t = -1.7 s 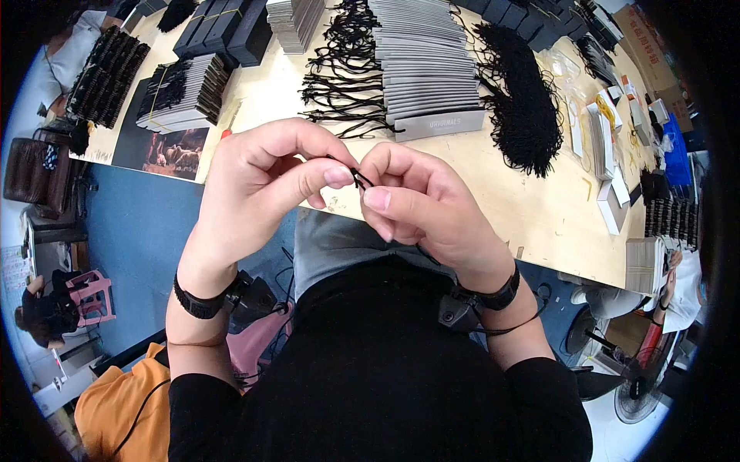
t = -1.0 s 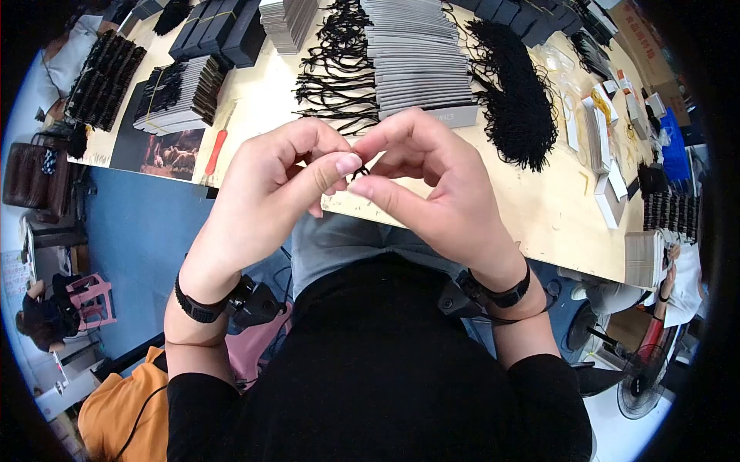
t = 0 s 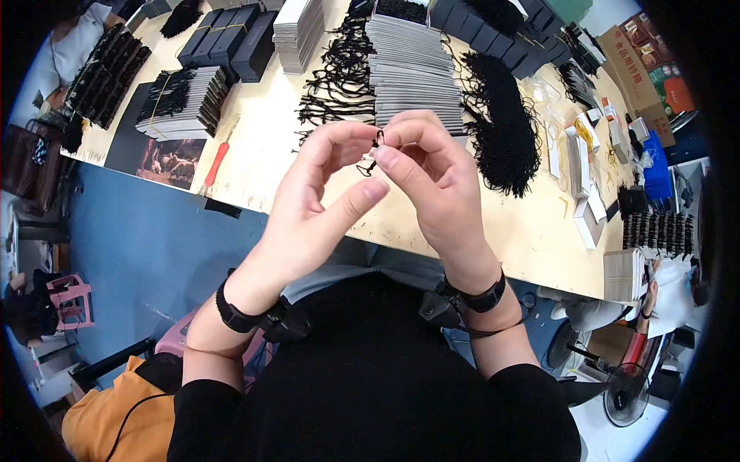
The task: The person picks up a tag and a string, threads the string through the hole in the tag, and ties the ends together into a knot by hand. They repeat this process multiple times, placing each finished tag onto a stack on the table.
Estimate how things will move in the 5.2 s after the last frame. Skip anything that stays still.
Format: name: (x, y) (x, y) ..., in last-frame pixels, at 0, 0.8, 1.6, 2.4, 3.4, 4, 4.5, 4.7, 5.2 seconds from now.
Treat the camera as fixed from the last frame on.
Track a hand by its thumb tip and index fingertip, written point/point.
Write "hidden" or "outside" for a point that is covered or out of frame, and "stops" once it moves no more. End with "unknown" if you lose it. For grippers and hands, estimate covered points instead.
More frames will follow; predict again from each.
black string: (373, 154) (341, 200) (336, 172) (350, 167) (345, 166) (336, 179) (330, 180) (333, 178) (330, 170)
left hand: (382, 182)/(371, 134) (328, 191)/(332, 180) (318, 192)/(320, 178) (335, 188)/(334, 177) (318, 179)/(323, 171) (318, 183)/(318, 174) (306, 182)/(312, 171) (318, 187)/(314, 178) (316, 179)/(320, 174)
right hand: (383, 157)/(384, 149) (353, 198)/(350, 198) (347, 171)/(339, 168) (357, 176)/(371, 158) (353, 173)/(365, 158) (340, 183)/(354, 166) (339, 180)/(355, 164) (343, 177)/(359, 161) (341, 172)/(360, 159)

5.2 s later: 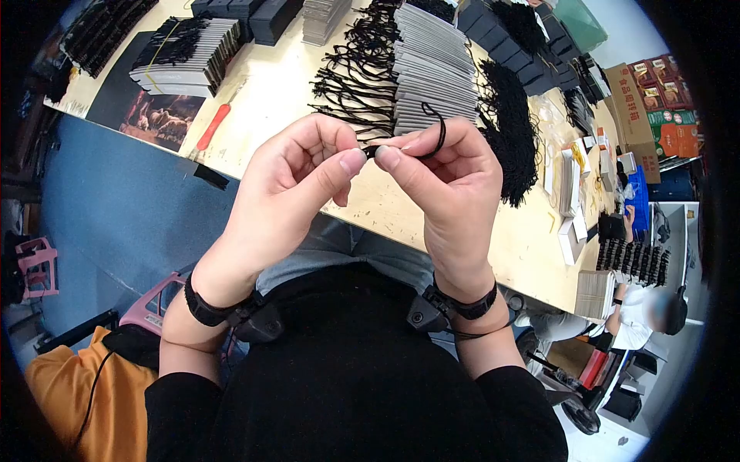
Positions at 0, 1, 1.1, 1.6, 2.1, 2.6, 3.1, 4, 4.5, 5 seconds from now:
black string: (375, 151) (384, 150) (380, 151) (371, 160) (362, 168) (371, 178) (381, 197) (197, 195) (139, 198) (143, 229)
gray folded paper tag: hidden hidden hidden hidden hidden hidden outside outside outside (186, 221)
left hand: (360, 159)/(359, 154) (359, 169)/(358, 154) (351, 166)/(349, 148) (347, 164)/(348, 148) (338, 165)/(338, 156) (354, 179)/(351, 174) (368, 211)/(376, 188) (259, 217)/(284, 200) (137, 205)/(153, 209) (140, 234)/(157, 238)
right hand: (388, 156)/(410, 147) (394, 159)/(412, 148) (394, 161)/(416, 147) (387, 162)/(408, 147) (391, 179)/(406, 142) (384, 185)/(382, 180) (389, 205)/(378, 208) (269, 193)/(281, 178) outside (183, 221)/(189, 217)

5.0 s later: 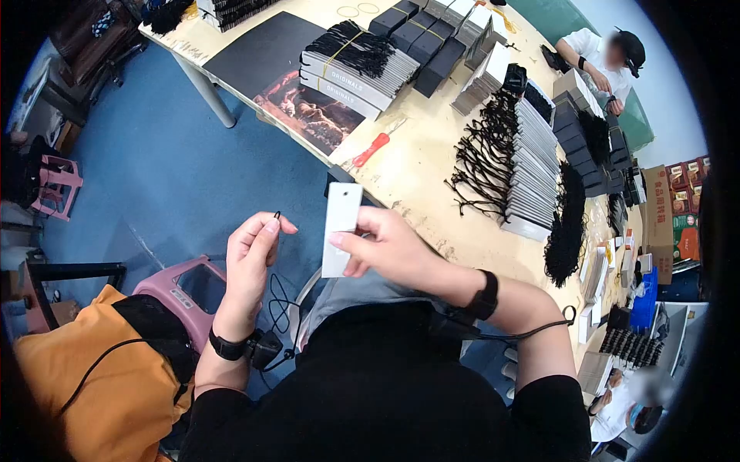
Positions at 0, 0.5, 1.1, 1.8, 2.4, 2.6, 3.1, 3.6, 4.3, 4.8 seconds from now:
black string: (277, 216) (316, 202) (328, 188) (327, 187) (327, 188) (326, 187) (326, 188) (325, 188) (323, 191) (324, 199)
gray folded paper tag: (340, 229) (325, 198) (331, 196) (335, 198) (341, 197) (339, 197) (340, 198) (339, 198) (326, 209) (314, 236)
left hand: (273, 221)/(290, 231) (313, 209)/(323, 219) (324, 196)/(328, 203) (324, 196)/(322, 179) (323, 198)/(321, 184) (322, 198)/(320, 184) (322, 198)/(319, 184) (320, 200)/(319, 187) (321, 200)/(321, 186) (307, 244)/(312, 212)
right hand: (342, 228)/(338, 225) (324, 205)/(329, 215) (329, 202)/(335, 216) (337, 239)/(349, 202) (349, 240)/(359, 202) (348, 241)/(356, 203) (350, 240)/(358, 201) (347, 239)/(355, 204) (333, 222)/(337, 209) (313, 233)/(313, 230)

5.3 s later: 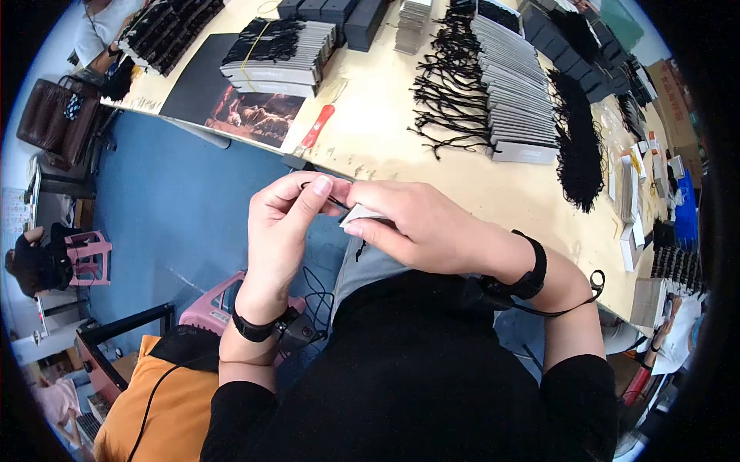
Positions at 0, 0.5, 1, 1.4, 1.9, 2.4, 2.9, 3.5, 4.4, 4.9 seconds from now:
black string: (333, 200) (462, 162) (488, 135) (510, 159) (538, 169) (576, 151) (529, 131) (531, 134) (588, 161) (580, 179)
gray folded paper tag: (363, 218) (507, 186) (535, 185) (543, 162) (564, 160) (519, 172) (512, 175) (530, 182) (516, 179) (514, 195)
left hand: (326, 183)/(343, 185) (476, 140)/(484, 159) (484, 107)/(500, 115) (546, 144)/(551, 100) (569, 173)/(585, 160) (607, 127)/(612, 122) (559, 127)/(563, 123) (551, 105)/(552, 103) (628, 153)/(630, 139) (622, 167)/(621, 152)
right hand: (360, 231)/(361, 213) (516, 202)/(525, 181) (589, 176)/(556, 137) (581, 165)/(579, 133) (573, 205)/(584, 151) (546, 195)/(540, 182) (539, 204)/(530, 203) (556, 209)/(543, 199) (541, 206)/(524, 174) (525, 207)/(514, 184)

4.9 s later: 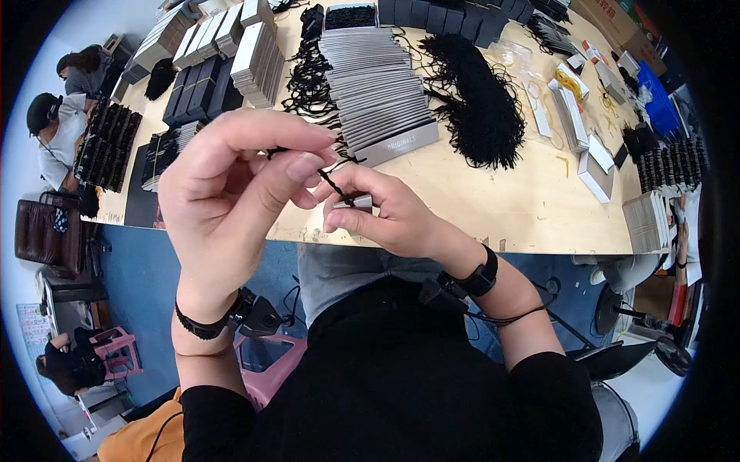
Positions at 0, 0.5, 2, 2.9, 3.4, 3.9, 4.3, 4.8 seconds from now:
black string: (330, 181) (292, 161) (317, 176) stops
gray folded paper tag: (356, 204) (375, 201) (395, 152) stops
black string: hidden hidden (506, 83) (272, 224) (223, 273) (206, 288) (180, 210) (215, 169)
left hand: (306, 157)/(309, 137) (223, 132)/(229, 118) (279, 209)/(281, 194) (242, 186)/(273, 189) (147, 226)/(156, 224) (140, 257)/(149, 257) (176, 220)/(190, 223) (211, 178)/(226, 180)
right hand: (330, 223)/(322, 205) (372, 210)/(363, 204) (511, 82)/(513, 89) (300, 265)/(308, 260) (285, 296)/(291, 288) (275, 283)/(281, 275) (343, 14)/(347, 11) (343, 0)/(346, 4)

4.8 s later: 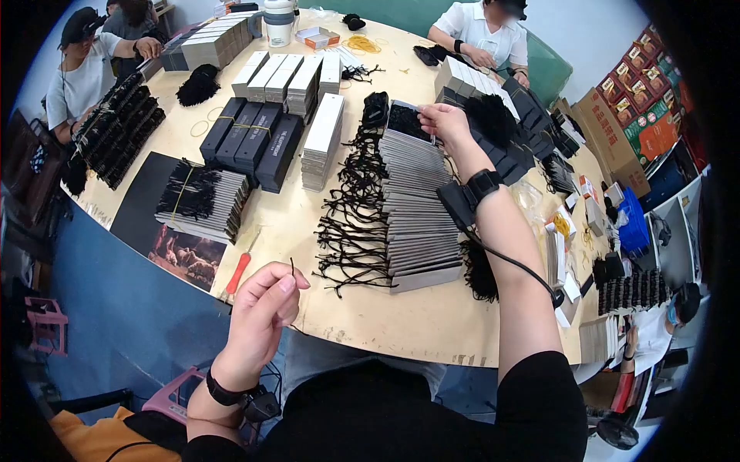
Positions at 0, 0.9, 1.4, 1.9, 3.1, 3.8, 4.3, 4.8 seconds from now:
black string: (293, 269) (406, 318) (402, 320) (411, 332) (378, 345) (383, 331) (382, 332) (384, 324)
left hand: (287, 279)/(302, 285) (395, 327)/(405, 327) (389, 319)/(394, 313) (400, 338)/(402, 333) (385, 325)/(393, 316) (367, 329)/(376, 329) stops
right hand: (420, 109)/(420, 112) (426, 319)/(427, 310) (409, 330)/(412, 320) (415, 340)/(412, 329) (394, 340)/(380, 339) (394, 329)/(386, 329) (392, 329)/(382, 328) (399, 321)/(398, 314)

